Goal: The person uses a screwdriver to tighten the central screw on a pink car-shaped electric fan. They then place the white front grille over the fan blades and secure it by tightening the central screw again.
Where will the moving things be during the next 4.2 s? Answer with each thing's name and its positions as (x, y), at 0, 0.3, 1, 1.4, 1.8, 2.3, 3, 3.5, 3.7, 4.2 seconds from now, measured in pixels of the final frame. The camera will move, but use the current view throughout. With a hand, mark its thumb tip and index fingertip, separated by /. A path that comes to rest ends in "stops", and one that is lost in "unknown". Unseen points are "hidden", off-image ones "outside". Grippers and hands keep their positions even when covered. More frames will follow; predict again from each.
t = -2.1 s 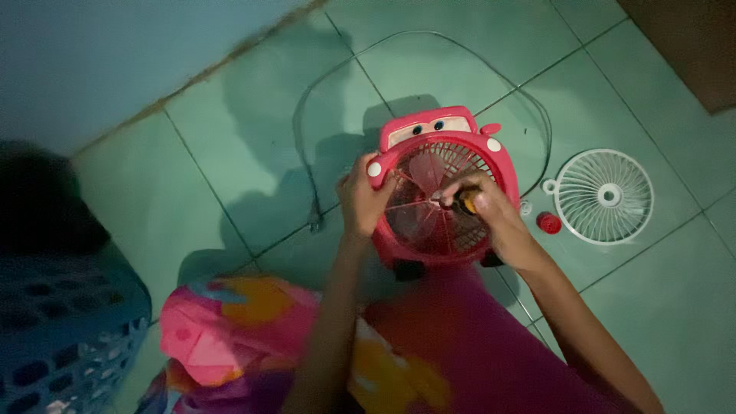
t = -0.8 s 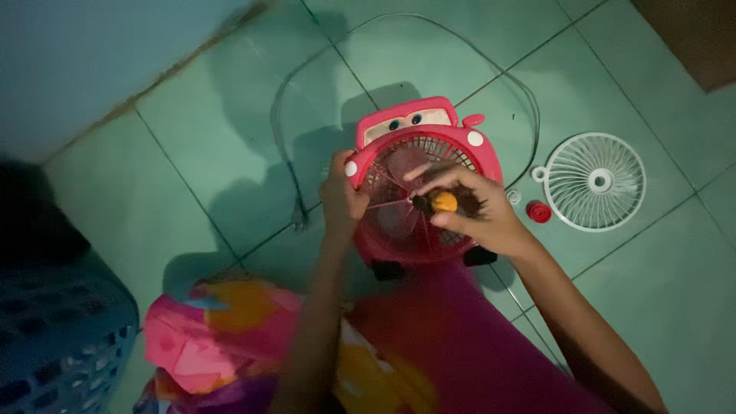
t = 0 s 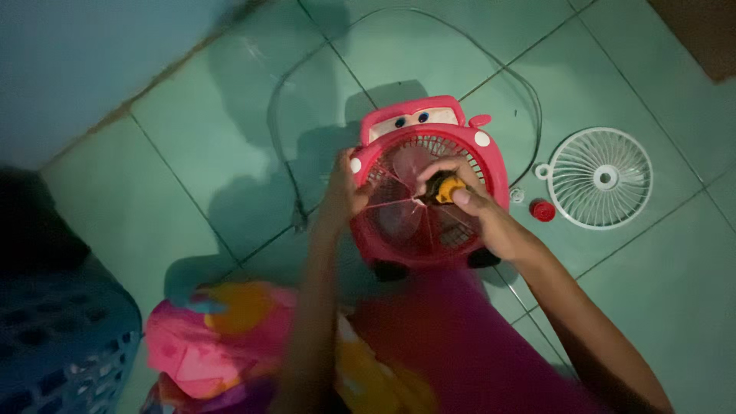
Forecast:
black and yellow screwdriver: (442, 189) (448, 194) (463, 193) (438, 190) (463, 181) (450, 178) (452, 184) (449, 178) (446, 192) (468, 187)
left hand: (378, 181)/(358, 147) (378, 192)/(362, 143) (385, 193)/(356, 147) (375, 184)/(351, 148) (376, 201)/(361, 167) (374, 197)/(347, 157) (380, 202)/(346, 160) (374, 198)/(347, 157) (374, 201)/(350, 153) (373, 196)/(343, 159)
right hand: (458, 190)/(429, 180) (458, 191)/(432, 186) (443, 195)/(458, 175) (442, 200)/(429, 176) (443, 181)/(463, 156) (452, 180)/(440, 162) (468, 179)/(456, 152) (448, 198)/(433, 168) (441, 217)/(433, 181) (436, 197)/(459, 171)

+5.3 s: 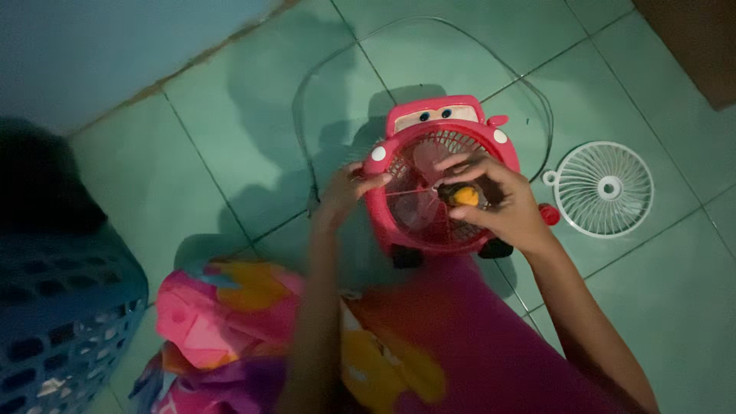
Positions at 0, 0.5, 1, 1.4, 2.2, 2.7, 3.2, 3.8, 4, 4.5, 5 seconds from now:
black and yellow screwdriver: (458, 195) (472, 179) (471, 170) (476, 186) (468, 166) (470, 181) (461, 178) (464, 173) (453, 175) (468, 181) (446, 182)
left hand: (387, 179)/(380, 171) (386, 181)/(384, 170) (383, 178)/(384, 163) (388, 179)/(390, 172) (392, 183)/(367, 159) (395, 176)/(381, 154) (385, 184)/(350, 160) (384, 183)/(356, 158) (383, 188)/(374, 170) (384, 187)/(374, 172) (385, 189)/(365, 164)
right hand: (450, 216)/(452, 185) (494, 165)/(470, 159) (485, 164)/(463, 164) (456, 196)/(478, 172) (485, 158)/(467, 144) (482, 183)/(470, 157) (450, 191)/(477, 166) (485, 164)/(454, 162) (458, 179)/(443, 167) (459, 182)/(462, 167) (441, 198)/(438, 175)

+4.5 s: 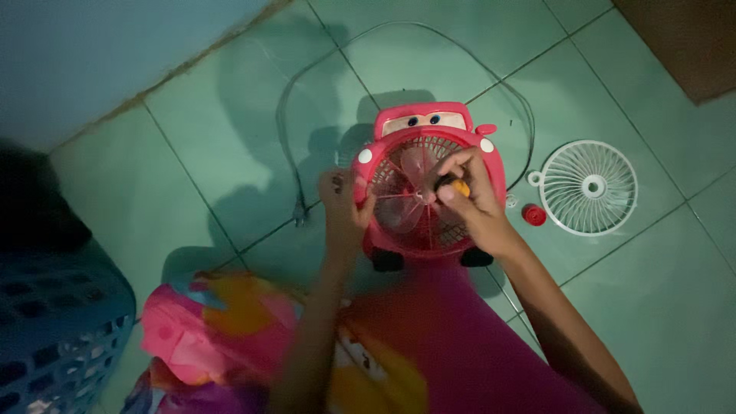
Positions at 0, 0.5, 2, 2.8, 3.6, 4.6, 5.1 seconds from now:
black and yellow screwdriver: (452, 187) (428, 190) (426, 188) (449, 177) (455, 183) (458, 193) hidden
left hand: (371, 191)/(360, 177) (371, 193)/(350, 170) (367, 189)/(354, 174) (371, 196)/(364, 157) stops
right hand: (443, 189)/(446, 172) (424, 205)/(420, 182) (427, 199)/(417, 178) (462, 174)/(442, 162) (464, 172)/(452, 173) (441, 199)/(444, 183) (418, 201)/(422, 209)

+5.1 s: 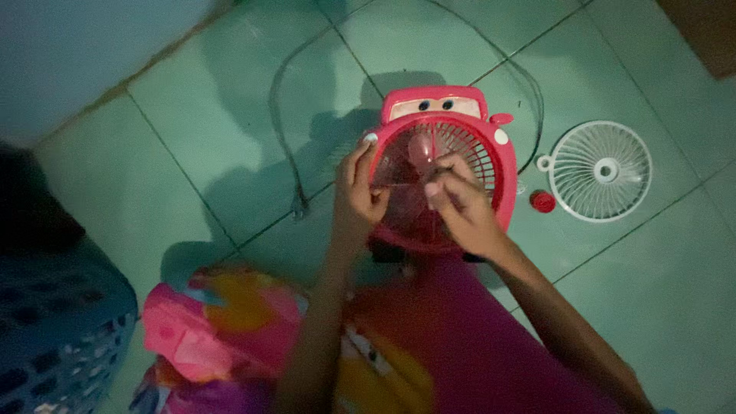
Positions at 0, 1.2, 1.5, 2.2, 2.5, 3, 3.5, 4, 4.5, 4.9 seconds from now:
black and yellow screwdriver: hidden hidden hidden (437, 220) (521, 190) (507, 175) (486, 178) (482, 178) (480, 166) (451, 168)
left hand: (380, 183)/(374, 143) (383, 231)/(384, 222) (371, 230)/(374, 221) (420, 228)/(417, 201) (398, 192)/(396, 175) (384, 193)/(358, 152) (389, 192)/(359, 149) (384, 191)/(360, 150) (385, 191)/(357, 150) (386, 187)/(352, 153)
right hand: (428, 190)/(431, 198) (460, 187)/(456, 201) (472, 177)/(469, 193) (426, 243)/(425, 206) (505, 179)/(510, 178) (481, 168)/(492, 165) (454, 178)/(474, 171) (450, 175)/(471, 168) (448, 164)/(464, 153) (460, 176)/(443, 150)

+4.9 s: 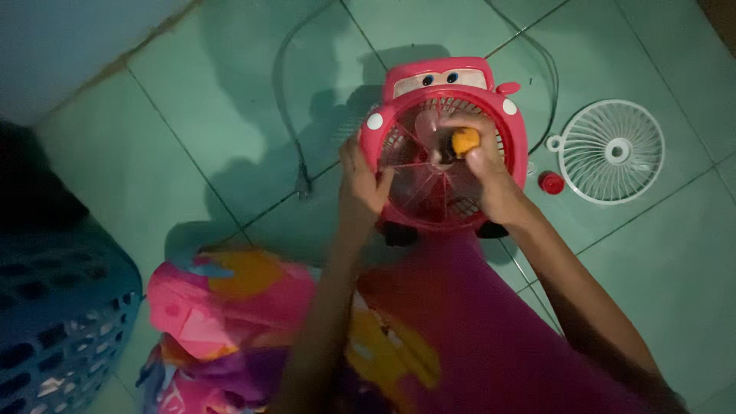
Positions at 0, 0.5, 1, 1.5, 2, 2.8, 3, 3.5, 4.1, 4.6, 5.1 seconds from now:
black and yellow screwdriver: (459, 144) (483, 144) (457, 158) (469, 148) (468, 146) (464, 165) (479, 149) (462, 150) (462, 129) (469, 139) (489, 160)
left hand: (390, 166)/(357, 129) (387, 161)/(350, 132) (384, 164)/(359, 145) (381, 164)/(357, 135) (383, 164)/(357, 139) (382, 172)/(365, 148) (386, 169)/(364, 150) (387, 171)/(366, 151) (385, 171)/(357, 152) (380, 169)/(356, 149) (383, 169)/(351, 146)
right hand: (468, 152)/(451, 126) (445, 139)/(496, 111) (474, 148)/(439, 149) (436, 149)/(473, 125) (460, 161)/(474, 130) (453, 189)/(461, 150) (447, 163)/(478, 130) (453, 172)/(464, 140) (462, 135)/(455, 118) (489, 143)/(468, 122) (458, 163)/(501, 143)

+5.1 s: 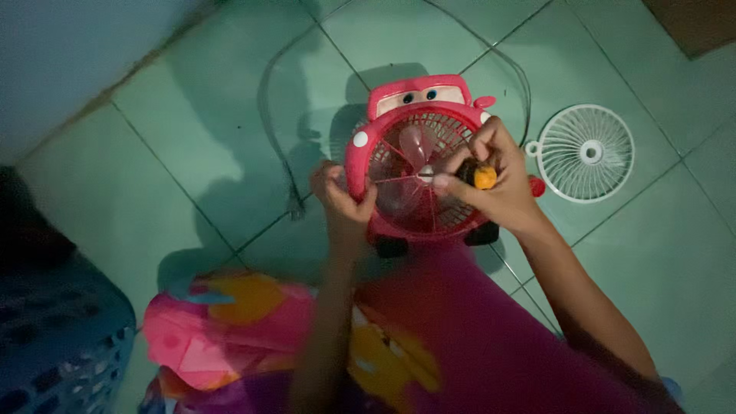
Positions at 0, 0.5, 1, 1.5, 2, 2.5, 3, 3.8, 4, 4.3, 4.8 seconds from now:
black and yellow screwdriver: (473, 175) (454, 173) (457, 162) (459, 175) (458, 173) (446, 158) (465, 147) (465, 152) (466, 151) (461, 156) hidden
left hand: (373, 187)/(340, 167) (376, 185)/(347, 165) (375, 182)/(348, 155) (378, 182)/(353, 159) (376, 180)/(351, 160) (378, 184)/(360, 165) (376, 184)/(357, 162) (377, 182)/(350, 149) (379, 181)/(355, 154) stops
right hand: (443, 179)/(482, 158) (457, 189)/(463, 158) (464, 162)/(453, 146) (438, 178)/(453, 144) (439, 186)/(468, 156) (455, 178)/(448, 147) (427, 161)/(434, 139) (452, 130)/(450, 146) (455, 126)/(462, 136) (450, 184)/(449, 157) (438, 169)/(471, 157)

